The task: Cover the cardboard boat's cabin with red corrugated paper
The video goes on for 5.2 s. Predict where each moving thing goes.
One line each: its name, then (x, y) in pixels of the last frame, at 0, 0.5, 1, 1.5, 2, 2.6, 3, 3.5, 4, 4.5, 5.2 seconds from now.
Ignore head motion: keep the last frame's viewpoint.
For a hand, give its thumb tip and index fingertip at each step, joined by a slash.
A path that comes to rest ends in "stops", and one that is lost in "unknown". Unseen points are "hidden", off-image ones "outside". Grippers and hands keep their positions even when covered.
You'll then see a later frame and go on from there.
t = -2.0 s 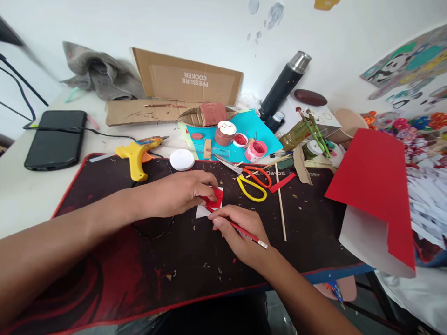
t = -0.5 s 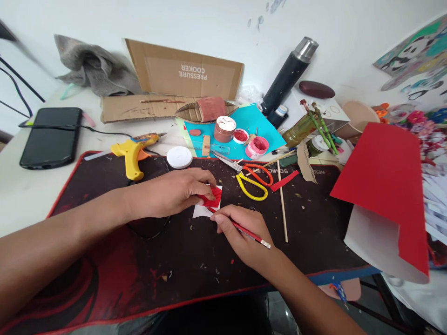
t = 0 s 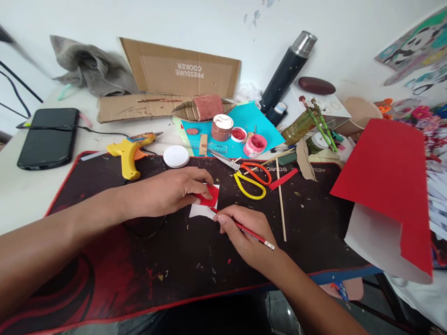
red pencil: (242, 228) (248, 229) (253, 230) (231, 228) (236, 226) (245, 204) (239, 202) (238, 202) (239, 196) (210, 168) (187, 173)
left hand: (200, 196)/(212, 203) (200, 196)/(212, 203) (199, 195)/(211, 202) (201, 197)/(210, 200) (200, 197)/(211, 199) (199, 197)/(207, 190) (199, 195)/(205, 199) (207, 222)/(217, 206) (225, 228)/(219, 206) (229, 231)/(219, 207) (222, 228)/(216, 209)
right hand: (219, 215)/(216, 228) (224, 215)/(220, 228) (230, 215)/(223, 226) (206, 217)/(200, 225) (213, 211)/(207, 223) (226, 193)/(218, 191) (222, 194)/(216, 192) (221, 193)/(215, 192) (219, 187)/(213, 186) (190, 168)/(200, 190) (166, 181)/(188, 196)

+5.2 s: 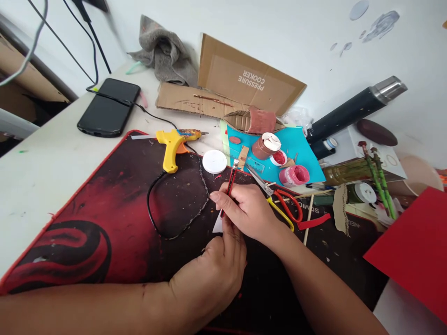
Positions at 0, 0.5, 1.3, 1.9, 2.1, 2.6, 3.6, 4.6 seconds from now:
red pencil: (229, 188) (231, 187) (230, 188) (231, 188) (232, 187) (233, 187) (239, 184) (337, 244)
left hand: (242, 256)/(238, 229) (240, 257)/(238, 229) (237, 258)/(236, 232) (237, 256)/(236, 231) (236, 259)/(237, 232) (236, 258)/(237, 232) (234, 257)/(239, 230) (224, 239)/(236, 226)
right hand: (209, 191)/(220, 211) (211, 190)/(222, 209) (210, 189)/(222, 207) (210, 189)/(223, 208) (211, 189)/(221, 206) (211, 189)/(221, 207) (214, 185)/(223, 199) (269, 204)/(257, 203)

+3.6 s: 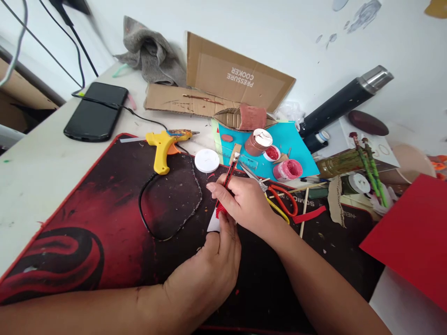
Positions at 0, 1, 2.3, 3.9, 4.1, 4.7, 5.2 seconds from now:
red pencil: (227, 181) (280, 213) (321, 222) stops
small white-backed paper piece: (214, 221) (214, 221) (214, 221) hidden (220, 161) (228, 173) (237, 189)
small red paper template: (221, 211) (221, 211) (224, 205) (216, 185) stops
yellow and orange handled scissors: (270, 193) (270, 193) (270, 193) (270, 193) (268, 194) (261, 189) (260, 205)
left hand: (231, 255)/(235, 228) (219, 238)/(232, 224) (223, 210)/(226, 199) unknown
right hand: (206, 184)/(217, 198) (261, 199)/(250, 200) (258, 219)/(251, 205) (269, 210)/(261, 206) (282, 222)/(278, 214) (277, 209)/(269, 203) (273, 225)/(271, 222)

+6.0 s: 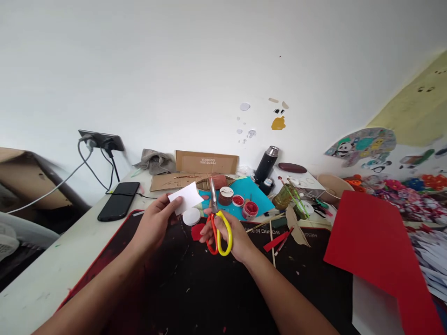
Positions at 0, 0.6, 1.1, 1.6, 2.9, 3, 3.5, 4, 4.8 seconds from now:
small white-backed paper piece: (186, 198) (209, 182) (218, 189) stops
yellow and orange handled scissors: (217, 220) (233, 221) (230, 226) stops
left hand: (187, 196)/(184, 200) (214, 182)/(205, 185) (224, 192)/(216, 190) stops
right hand: (213, 214)/(203, 214) (228, 214)/(217, 216) (221, 220)/(216, 226) (222, 219)/(220, 229) (220, 220)/(223, 231) (219, 221)/(223, 231) (219, 220)/(220, 227) stops

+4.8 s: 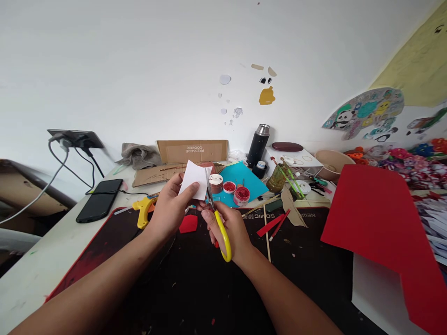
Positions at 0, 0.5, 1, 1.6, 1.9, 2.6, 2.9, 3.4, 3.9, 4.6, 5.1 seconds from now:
small white-backed paper piece: (196, 180) (196, 181) (196, 181) (195, 180) (195, 180) (189, 174) (177, 166) (174, 166) (178, 168) (191, 178) (195, 182)
yellow and orange handled scissors: (214, 214) (214, 214) (214, 214) (214, 214) (214, 214) (209, 219) (206, 222) (206, 224) (206, 224) (210, 221) (211, 220)
left hand: (202, 183)/(196, 178) (202, 183)/(196, 179) (202, 184)/(196, 179) (203, 183)/(196, 179) (202, 182)/(196, 180) (192, 172)/(181, 177) (178, 164)/(172, 167) (178, 164)/(170, 166) (181, 165)/(174, 168) (197, 174)/(188, 179) (200, 178)/(188, 183)
right hand: (197, 212)/(204, 218) (196, 210)/(200, 215) (197, 209)/(197, 211) (198, 209)/(198, 212) (197, 211)/(200, 215) (200, 218)/(191, 211) (192, 222)/(190, 217) (187, 226)/(190, 221) (189, 225)/(190, 221) (196, 215)/(194, 221) (198, 214)/(196, 221)

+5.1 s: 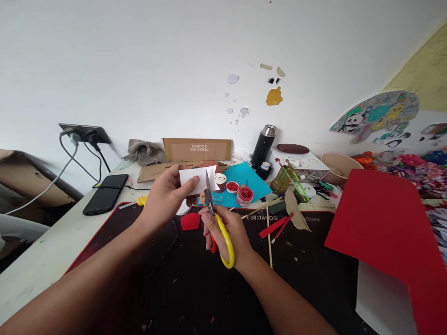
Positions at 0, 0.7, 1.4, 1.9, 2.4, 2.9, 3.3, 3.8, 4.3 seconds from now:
right hand: (201, 212)/(199, 219) (200, 211)/(201, 222) (201, 210)/(203, 224) stops

